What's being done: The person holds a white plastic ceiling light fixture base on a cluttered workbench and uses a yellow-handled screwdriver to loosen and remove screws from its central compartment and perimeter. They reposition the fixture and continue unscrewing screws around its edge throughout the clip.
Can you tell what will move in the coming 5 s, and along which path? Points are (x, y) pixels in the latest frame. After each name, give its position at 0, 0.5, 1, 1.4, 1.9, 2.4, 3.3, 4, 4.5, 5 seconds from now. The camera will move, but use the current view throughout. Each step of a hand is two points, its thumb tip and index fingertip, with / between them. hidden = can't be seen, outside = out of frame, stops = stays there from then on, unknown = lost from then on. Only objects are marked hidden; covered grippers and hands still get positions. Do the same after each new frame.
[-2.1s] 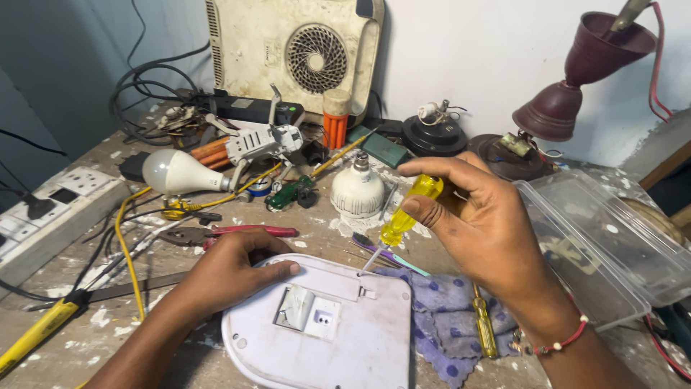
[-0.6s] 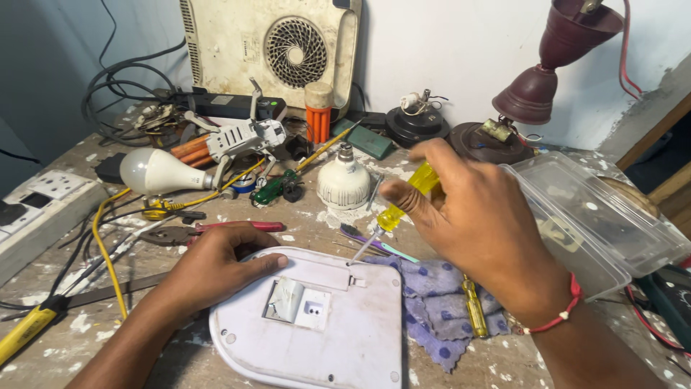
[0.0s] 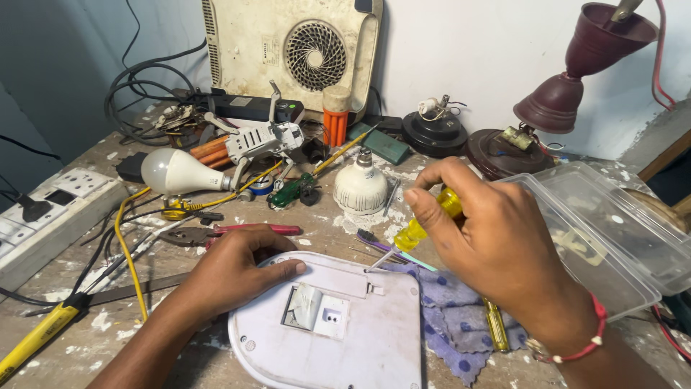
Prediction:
yellow-handled screwdriver: (419, 229) (433, 231) (418, 220) (417, 214) (412, 212) (418, 210) (410, 205) (409, 209) (416, 212) (415, 204)
right hand: (409, 198)/(423, 185) (433, 195)/(458, 165) (428, 220)/(419, 191) (421, 206)/(423, 146) (417, 204)/(415, 164) (416, 199)/(420, 144) (426, 188)/(425, 143) (413, 197)/(416, 147) (404, 201)/(415, 152) (413, 196)/(416, 148)

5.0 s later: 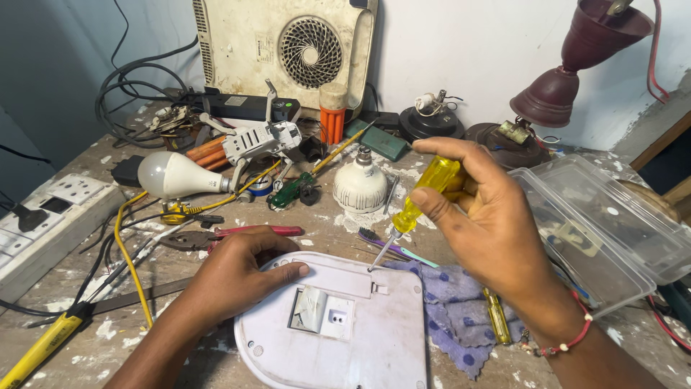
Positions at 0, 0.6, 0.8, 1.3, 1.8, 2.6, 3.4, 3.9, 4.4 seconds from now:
yellow-handled screwdriver: (417, 203) (443, 255) (430, 280) (417, 317) (414, 336) (405, 339) (393, 328) (395, 337) (402, 333)
left hand: (305, 274)/(296, 248) (308, 269)/(297, 247) (311, 265)/(299, 243) (310, 267)/(298, 245) (309, 268)/(297, 246) (306, 268)/(295, 247) (299, 261)/(289, 245) stops
right hand: (414, 195)/(416, 146) (470, 242)/(462, 181) (455, 273)/(446, 210) (449, 326)/(430, 265) (453, 347)/(424, 312) (418, 365)/(403, 304) (400, 337)/(368, 270) (415, 345)/(373, 287) (406, 350)/(382, 279)

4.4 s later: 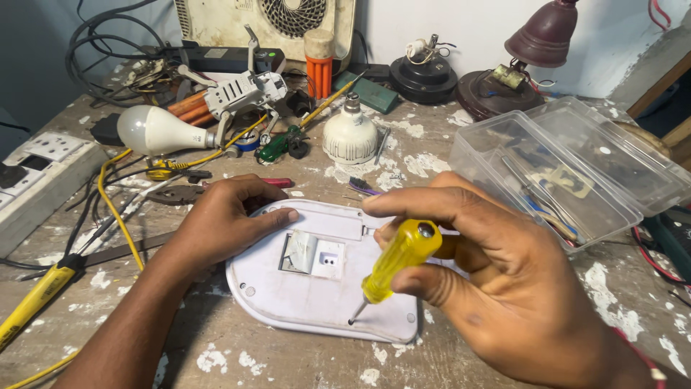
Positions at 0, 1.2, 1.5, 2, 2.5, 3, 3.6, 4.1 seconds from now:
right hand: (395, 281)/(370, 216) (429, 283)/(381, 250) (392, 277)/(365, 227) (404, 295)/(375, 240) (416, 280)/(379, 220) (414, 290)/(384, 229) (417, 290)/(386, 238) (421, 273)/(389, 239)

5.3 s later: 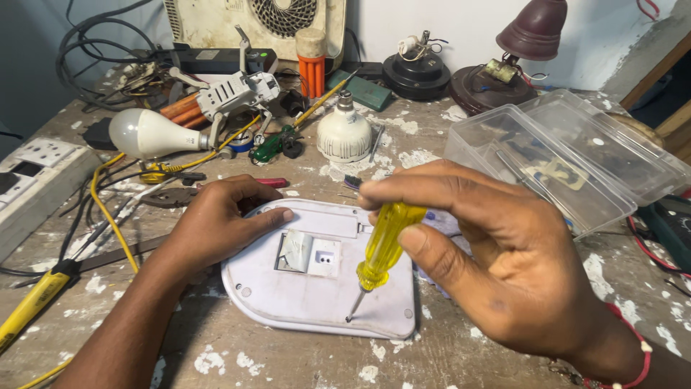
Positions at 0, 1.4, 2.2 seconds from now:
right hand: (406, 250)/(374, 200) (384, 254)/(360, 192) (405, 253)/(389, 181)

